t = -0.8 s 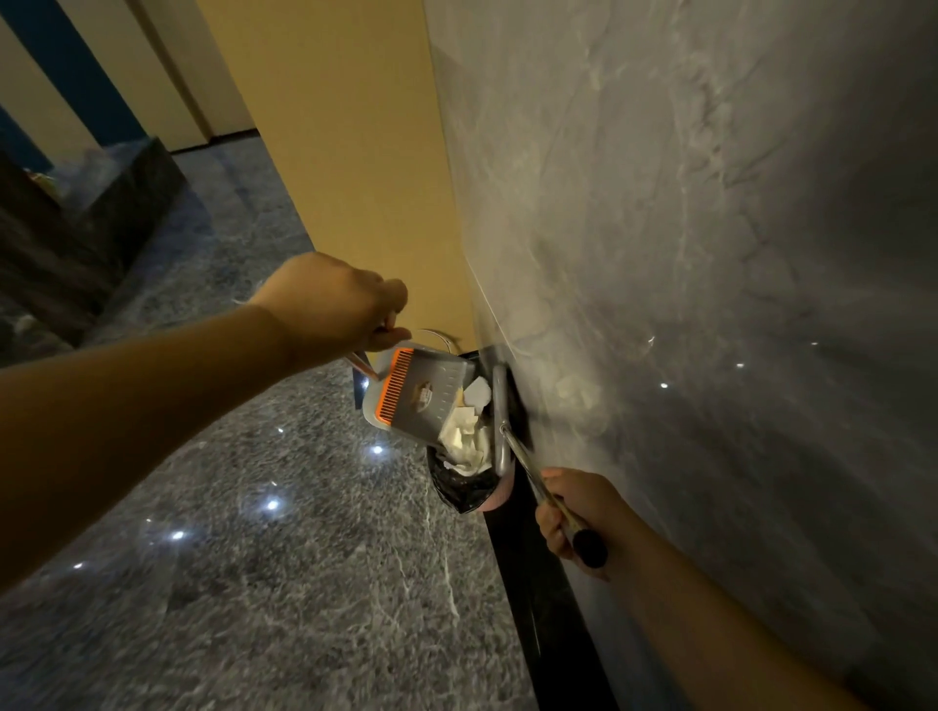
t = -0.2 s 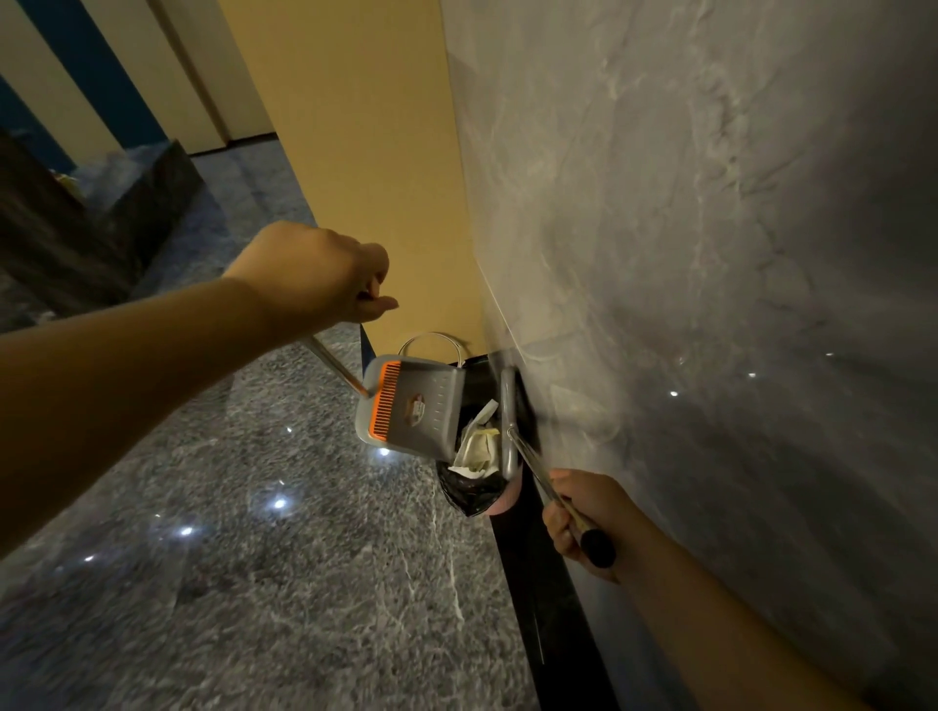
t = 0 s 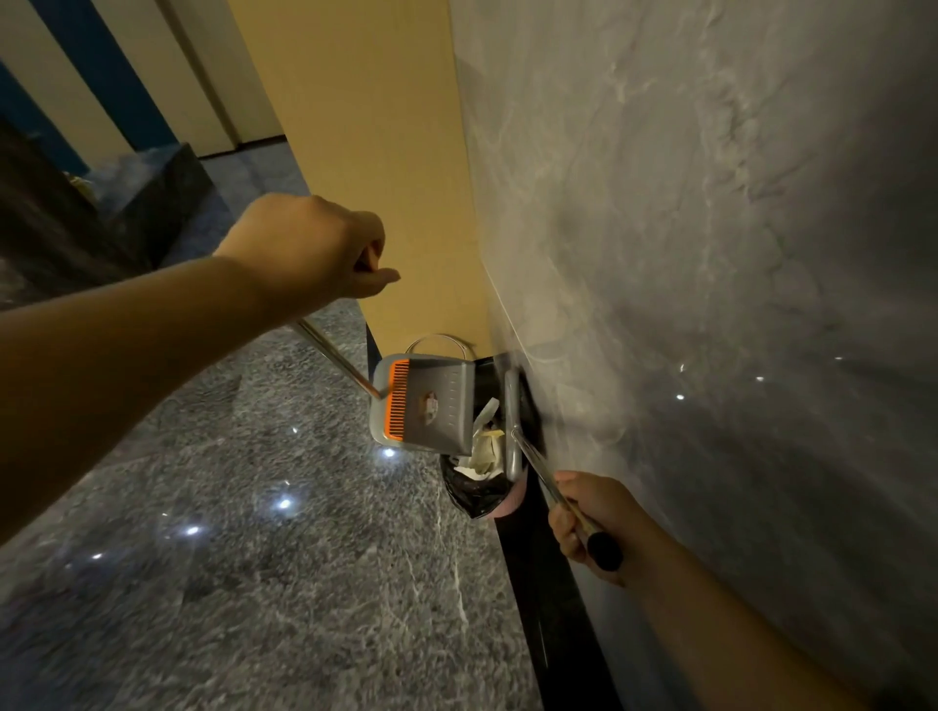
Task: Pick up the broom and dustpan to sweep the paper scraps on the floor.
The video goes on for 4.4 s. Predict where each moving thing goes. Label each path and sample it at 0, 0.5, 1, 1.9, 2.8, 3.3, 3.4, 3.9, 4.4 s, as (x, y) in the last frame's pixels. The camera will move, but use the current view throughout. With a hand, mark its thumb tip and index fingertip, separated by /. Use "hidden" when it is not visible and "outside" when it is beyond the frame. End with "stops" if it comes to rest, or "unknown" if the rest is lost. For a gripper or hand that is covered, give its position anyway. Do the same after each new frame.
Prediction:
gray dustpan with orange comb: (425, 405) (449, 431) (411, 451) (145, 599) outside outside outside outside (388, 645)
gray broom with metal handle: (533, 459) (530, 456) (489, 463) (279, 609) outside outside outside outside outside
left hand: (393, 271)/(367, 246) (425, 310)/(396, 292) (349, 321)/(315, 311) (57, 444)/(14, 449) (163, 605)/(129, 604) (300, 633)/(263, 628) (323, 635)/(286, 630) (389, 584)/(360, 570) (421, 514)/(395, 504)
right hand: (558, 481)/(551, 488) (551, 474)/(545, 479) (515, 478)/(505, 482) (313, 648)/(305, 625) outside outside outside outside outside/(557, 705)

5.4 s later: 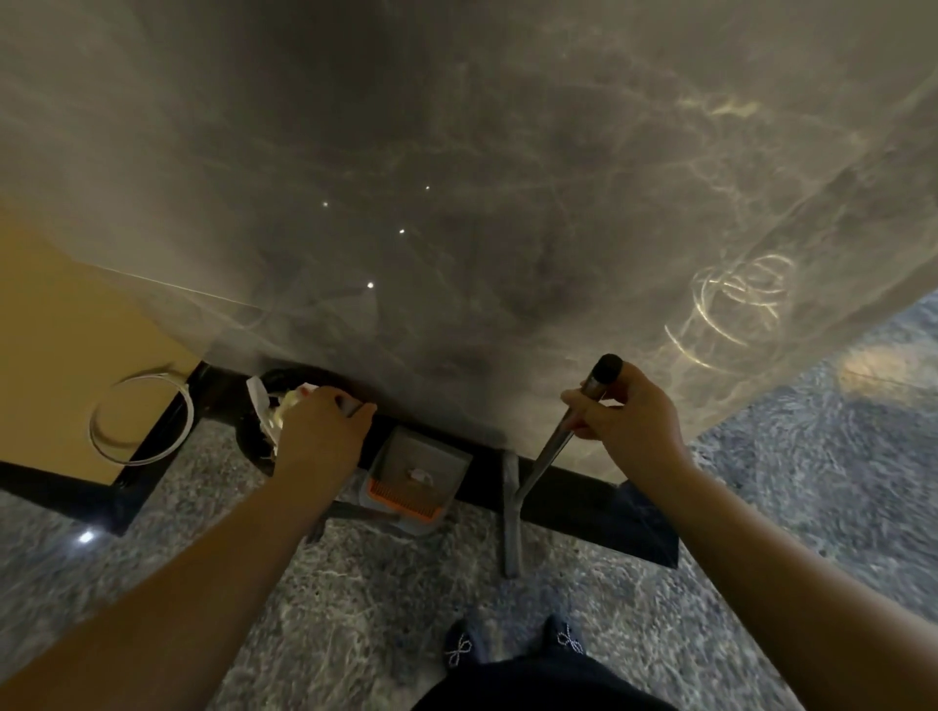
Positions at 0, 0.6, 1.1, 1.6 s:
gray dustpan with orange comb: (415, 479) (482, 461) (496, 436) (493, 431)
gray broom with metal handle: (542, 463) (555, 447) (561, 421) (558, 419)
left hand: (367, 399)/(351, 419) (436, 392)/(425, 403) (450, 368)/(435, 353) (453, 367)/(437, 344)
right hand: (566, 390)/(584, 378) (571, 372)/(588, 370) (575, 361)/(580, 344) (569, 351)/(575, 340)

